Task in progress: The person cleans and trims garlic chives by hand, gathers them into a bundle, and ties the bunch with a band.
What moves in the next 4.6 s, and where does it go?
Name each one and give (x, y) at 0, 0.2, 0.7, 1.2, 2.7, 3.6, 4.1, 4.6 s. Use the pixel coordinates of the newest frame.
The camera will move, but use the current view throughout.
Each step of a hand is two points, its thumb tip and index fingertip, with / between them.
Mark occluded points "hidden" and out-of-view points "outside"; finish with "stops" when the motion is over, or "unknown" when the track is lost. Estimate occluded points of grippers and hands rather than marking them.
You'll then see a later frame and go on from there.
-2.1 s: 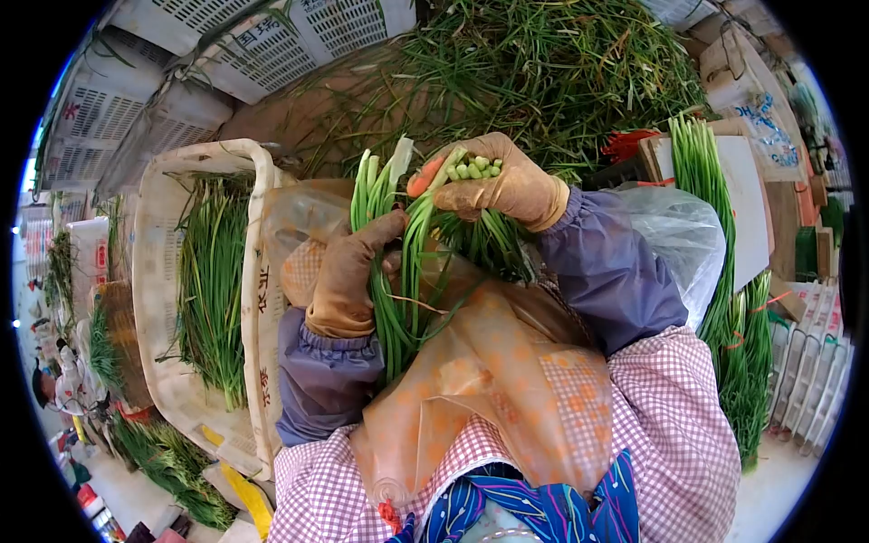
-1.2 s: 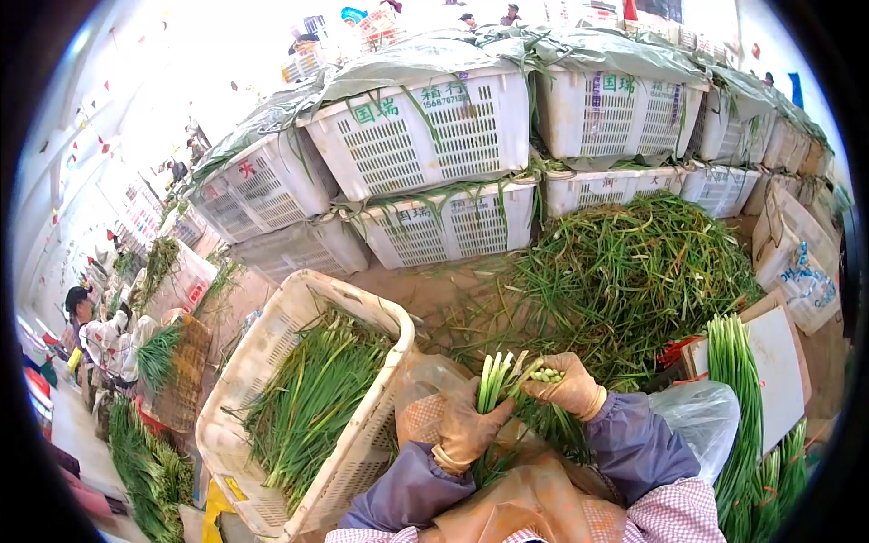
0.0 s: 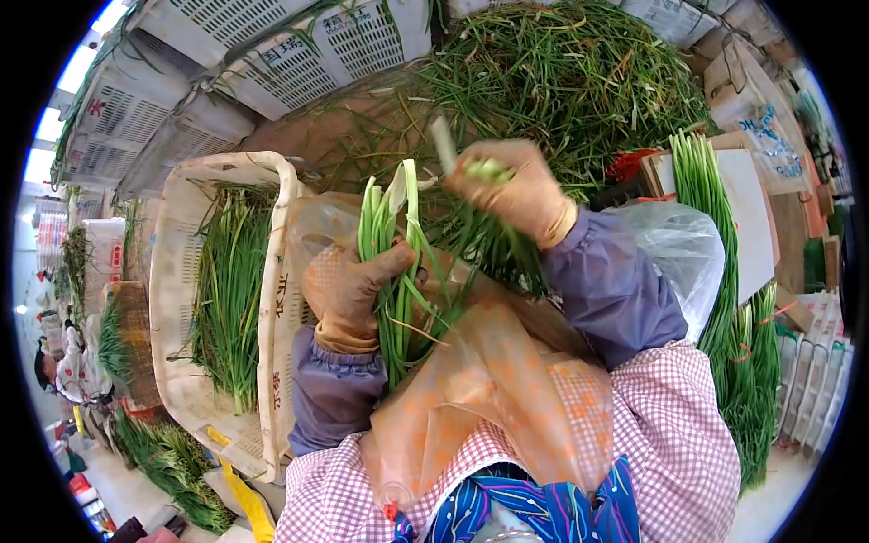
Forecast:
bunch of cleaned garlic chives: (494, 233) (526, 214) (533, 213) (508, 209) (523, 212) (593, 143) (473, 249) (486, 239)
left hand: (410, 253)/(406, 237) (409, 250)/(399, 236) (419, 252)/(406, 242) (379, 231)/(391, 221) (390, 229)/(383, 223) (367, 213)/(373, 214) (429, 233)/(426, 208) (424, 233)/(415, 218)
right hand: (454, 182)/(452, 165) (508, 138)/(514, 109) (533, 124)/(533, 111) (553, 97)/(547, 99) (511, 131)/(519, 110) (629, 52)/(632, 66) (410, 196)/(415, 190) (433, 192)/(433, 186)

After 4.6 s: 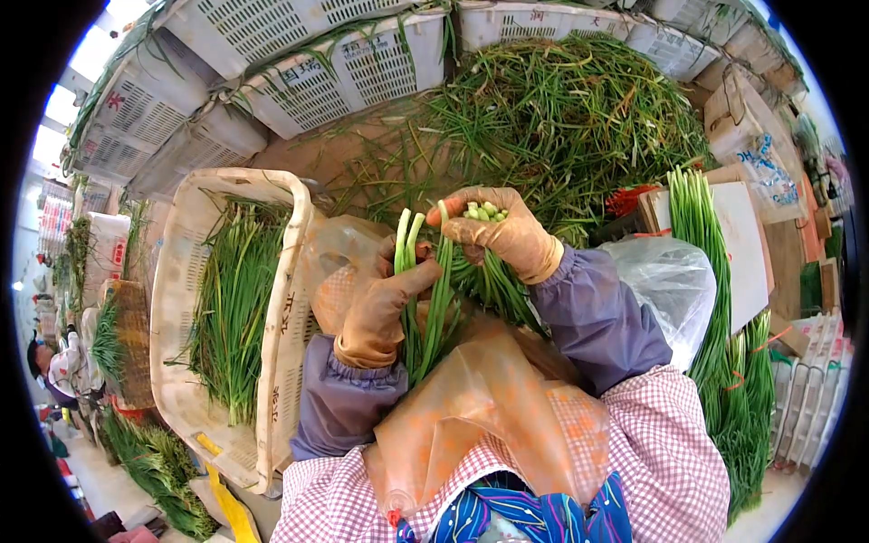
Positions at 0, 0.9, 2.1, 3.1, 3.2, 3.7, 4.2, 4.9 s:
bunch of cleaned garlic chives: (492, 271) (491, 247) (513, 232) (610, 203) (603, 202) (598, 203) (595, 205) (597, 194)
handful of untrimmed garlic chives: (414, 296) (381, 298) hidden hidden hidden hidden hidden hidden
left hand: (434, 263)/(426, 249) (382, 253)/(388, 245) (435, 288)/(441, 276) (472, 308)/(485, 278) (503, 278)/(518, 257) (565, 259)/(576, 248) (398, 195)/(397, 189) (566, 250)/(573, 222)
right hand: (446, 226)/(445, 220) (484, 170)/(479, 168) (534, 139)/(526, 135) (692, 120)/(683, 116) (684, 119)/(675, 116) (670, 126)/(659, 127) (695, 130)/(684, 128) (702, 135)/(692, 137)

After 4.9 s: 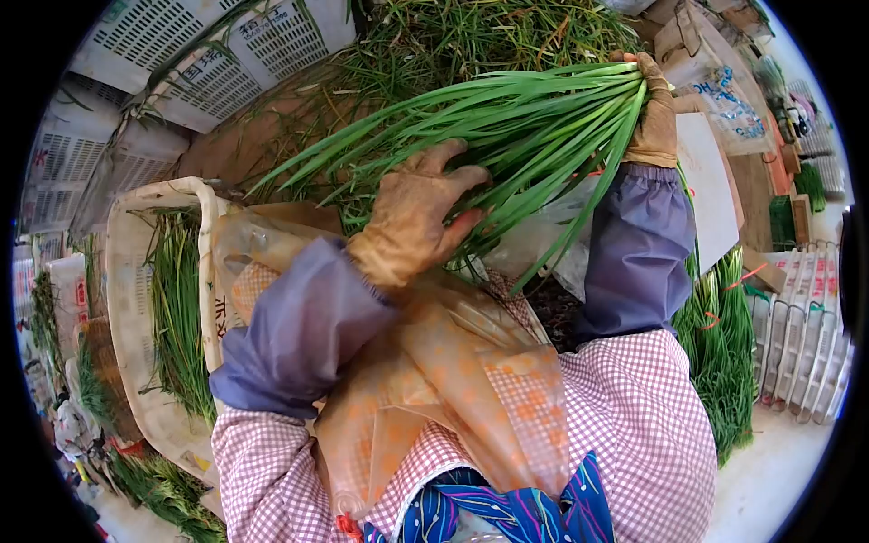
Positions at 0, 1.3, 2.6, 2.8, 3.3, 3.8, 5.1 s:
bunch of cleaned garlic chives: (516, 136) (525, 137) (511, 145) (515, 138) (517, 138) (526, 140) (279, 201)
left hand: (475, 209)/(481, 175) (423, 167)/(436, 147) (352, 169)/(350, 167) (275, 158)/(272, 157) (248, 180)/(247, 167) (364, 229)/(361, 223) (309, 318)/(329, 313)
right hand: (645, 57)/(633, 59) (661, 73)/(650, 75) (645, 68)/(626, 65) (665, 72)/(649, 70) (674, 85)/(653, 71) (694, 88)/(682, 85) (298, 403)/(271, 402)

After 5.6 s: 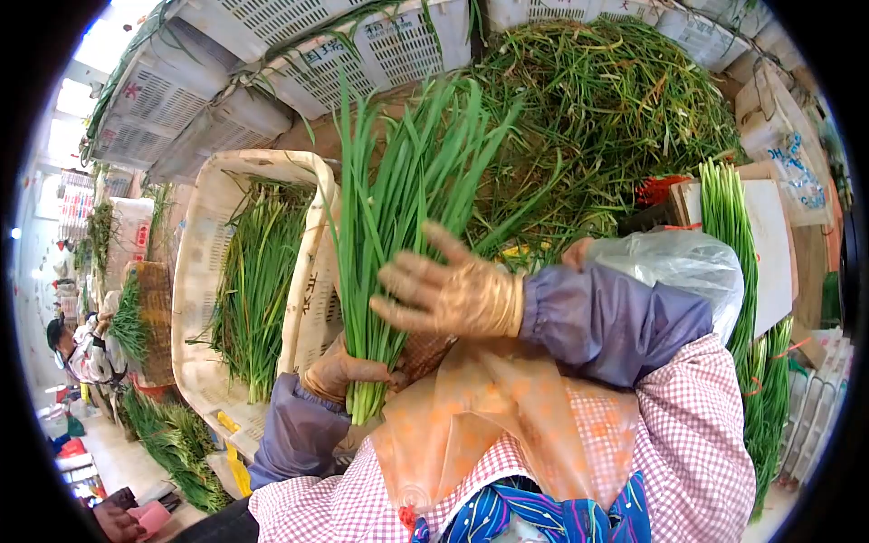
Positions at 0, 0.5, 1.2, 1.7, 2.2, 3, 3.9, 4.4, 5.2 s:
bunch of cleaned garlic chives: (394, 231) (389, 252) (390, 254) (391, 255) (398, 255) (408, 264) (407, 286) (400, 285) (408, 290)
left hand: (386, 376)/(400, 322) (374, 388)/(390, 343) (380, 387)/(390, 340) (379, 389)/(392, 342) (391, 387)/(395, 336) (378, 392)/(398, 332) (380, 413)/(403, 363) (370, 405)/(401, 365) (388, 420)/(409, 374)
right hand: (422, 309)/(381, 302) (497, 181)/(486, 190) (555, 158)/(552, 148) (457, 255)/(462, 247) (523, 150)/(520, 134) (483, 273)/(488, 267) (533, 168)/(526, 183) (452, 326)/(430, 312) (514, 207)/(504, 193)

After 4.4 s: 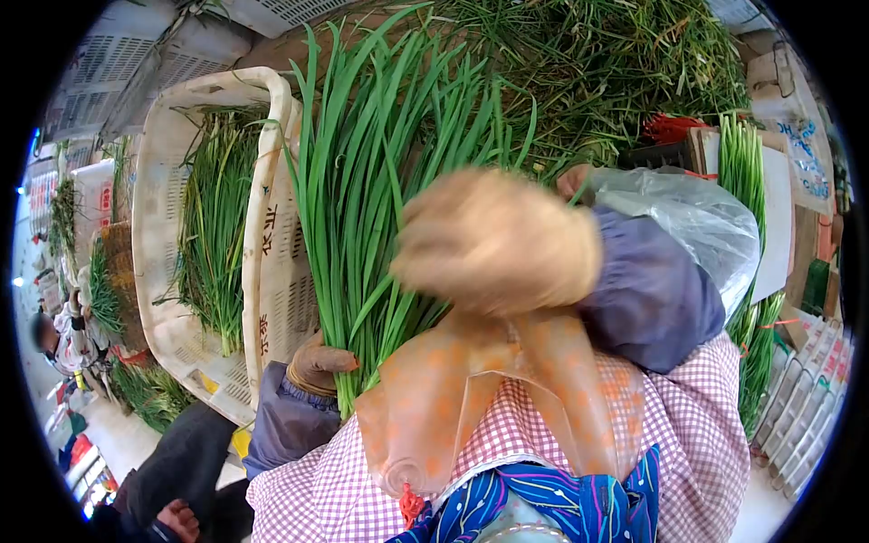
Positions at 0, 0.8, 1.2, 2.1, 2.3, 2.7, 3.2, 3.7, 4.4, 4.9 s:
bunch of cleaned garlic chives: (373, 217) (384, 222) (376, 224) (387, 220) (387, 217) (390, 207) (390, 209) (374, 207) (372, 231) (382, 229)
left hand: (345, 370)/(378, 314) (369, 383)/(389, 324) (375, 386)/(392, 320) (377, 386)/(392, 320) (390, 382)/(398, 324) (379, 380)/(389, 324) (378, 377)/(386, 320) (380, 373)/(390, 317) (370, 382)/(387, 328) (355, 368)/(385, 324)
right hand: (446, 282)/(415, 263) (531, 123)/(517, 104) (454, 178)/(450, 167) (510, 129)/(497, 117) (554, 84)/(556, 75) (526, 189)/(517, 185) (482, 234)/(484, 217) (476, 222)/(468, 212) (355, 219)/(359, 184) (393, 166)/(399, 145)

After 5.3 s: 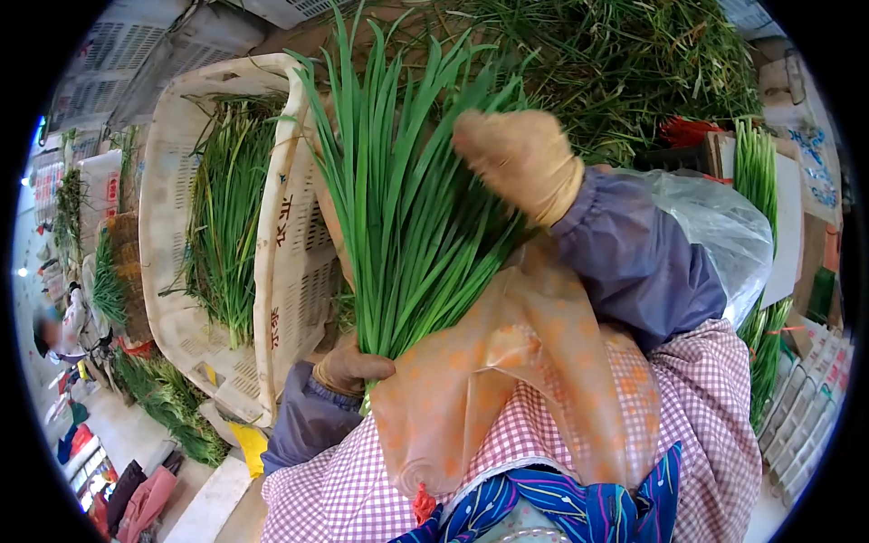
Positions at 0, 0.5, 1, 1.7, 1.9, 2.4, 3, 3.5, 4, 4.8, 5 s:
bunch of cleaned garlic chives: (405, 224) (420, 235) (450, 157) (367, 198) (348, 213) (192, 157) (450, 274) (470, 273) (477, 254) stops
left hand: (389, 378)/(412, 323) (408, 360)/(409, 286) (318, 221)/(360, 158) (374, 321)/(351, 285) (367, 297)/(328, 254) (157, 180)/(210, 32) (476, 260)/(488, 196) (463, 250)/(458, 210) (478, 244)/(497, 193) (456, 191)/(474, 169) (456, 199)/(465, 198)
right hand: (470, 145)/(466, 135) (463, 171)/(401, 133) (705, 53)/(700, 46) (421, 250)/(411, 147) (413, 265)/(399, 150) (290, 340)/(258, 202) (534, 323)/(489, 276) (619, 62)/(519, 36) (668, 135)/(598, 100) (500, 160)/(495, 126) (490, 164)/(482, 133)

